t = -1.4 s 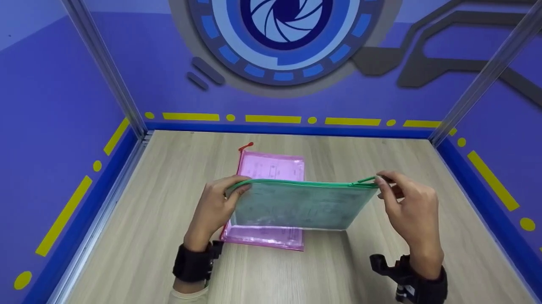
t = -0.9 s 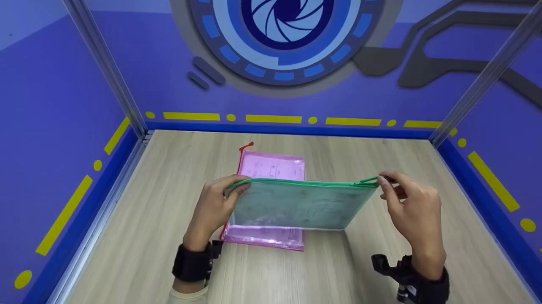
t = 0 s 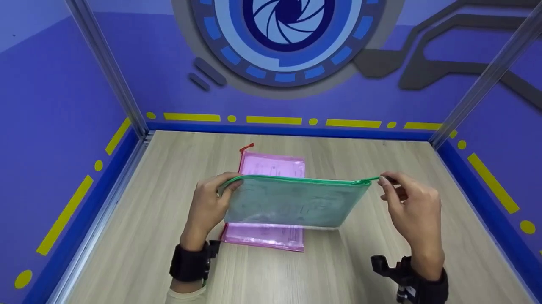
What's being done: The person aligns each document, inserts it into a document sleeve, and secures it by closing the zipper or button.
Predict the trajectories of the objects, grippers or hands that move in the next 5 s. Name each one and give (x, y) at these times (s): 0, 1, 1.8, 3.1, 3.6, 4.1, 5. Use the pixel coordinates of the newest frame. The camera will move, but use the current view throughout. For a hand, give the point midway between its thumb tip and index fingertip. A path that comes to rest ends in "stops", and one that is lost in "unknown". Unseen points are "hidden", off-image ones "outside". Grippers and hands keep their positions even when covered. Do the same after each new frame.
green translucent zipper document sleeve: (293, 202) (289, 200) (278, 194) (293, 164) (295, 145) (322, 157) (341, 204)
left hand: (247, 184) (239, 179) (229, 176) (222, 164) (269, 183) (288, 182) (311, 206)
right hand: (384, 181) (389, 178) (383, 181) (359, 182) (360, 176) (371, 179) (377, 213)

